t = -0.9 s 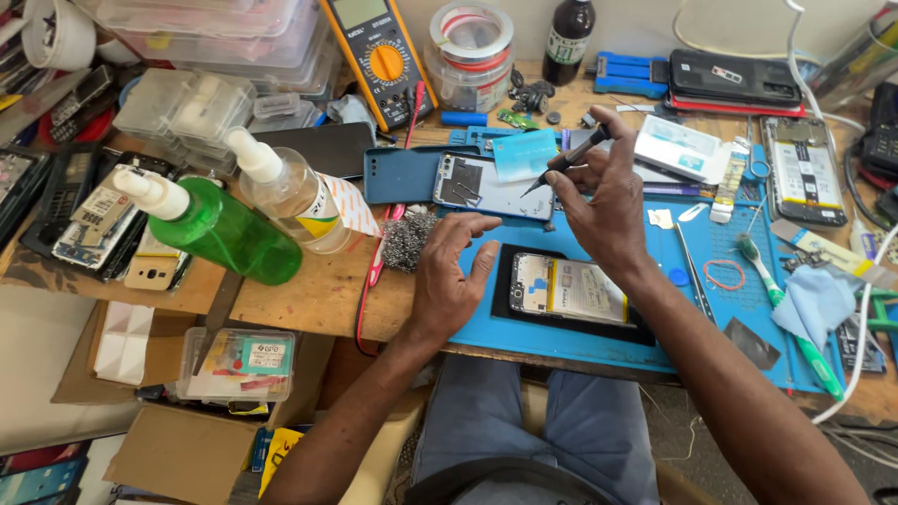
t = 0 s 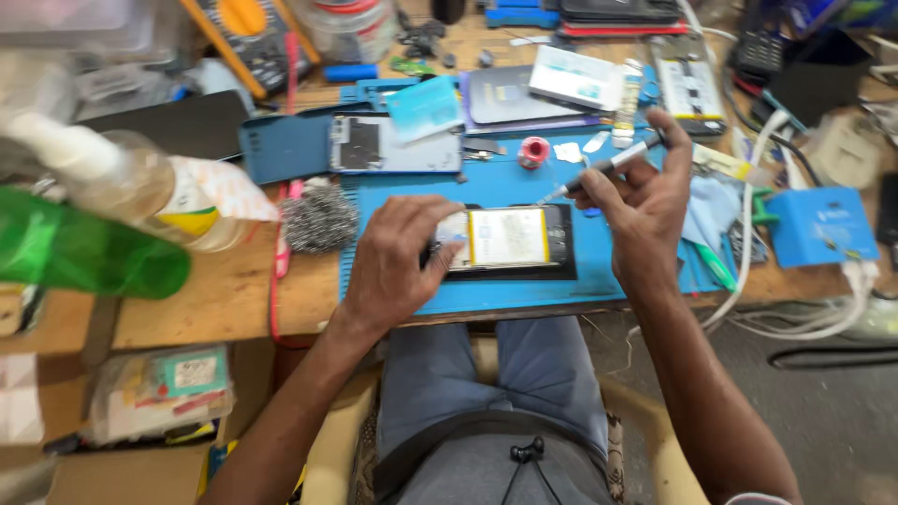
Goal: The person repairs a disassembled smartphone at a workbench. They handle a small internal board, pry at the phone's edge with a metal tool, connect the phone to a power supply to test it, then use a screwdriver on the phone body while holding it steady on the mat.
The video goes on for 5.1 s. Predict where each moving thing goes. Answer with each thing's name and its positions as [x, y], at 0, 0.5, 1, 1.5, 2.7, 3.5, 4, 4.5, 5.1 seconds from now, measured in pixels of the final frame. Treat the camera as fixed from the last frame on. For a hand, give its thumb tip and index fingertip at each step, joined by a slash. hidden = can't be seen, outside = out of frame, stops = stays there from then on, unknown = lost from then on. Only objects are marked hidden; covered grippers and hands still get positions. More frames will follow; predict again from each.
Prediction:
black and silver precision screwdriver: [606, 167] [631, 213] [611, 205] [615, 206] [623, 208] stops
left hand: [461, 246]/[458, 208] [537, 298]/[551, 249] [531, 300]/[551, 253] stops
right hand: [586, 175]/[649, 117] [619, 213]/[680, 172] [597, 208]/[653, 163] [602, 209]/[660, 166] [606, 212]/[671, 165] [606, 214]/[678, 172] stops

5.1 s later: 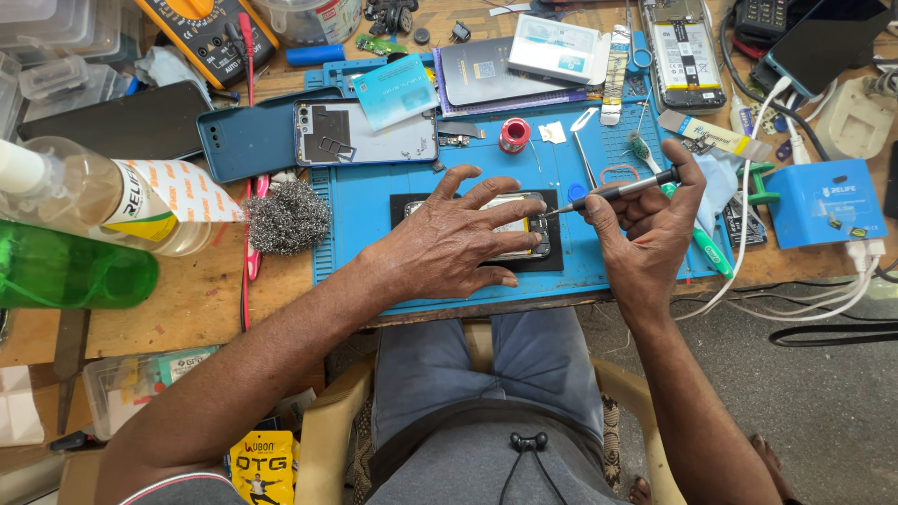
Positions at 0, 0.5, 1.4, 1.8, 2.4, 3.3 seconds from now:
left hand: [511, 291]/[532, 245] [511, 293]/[532, 247] [510, 290]/[532, 245] [516, 284]/[534, 240] [519, 280]/[533, 242] [516, 260]/[528, 224]

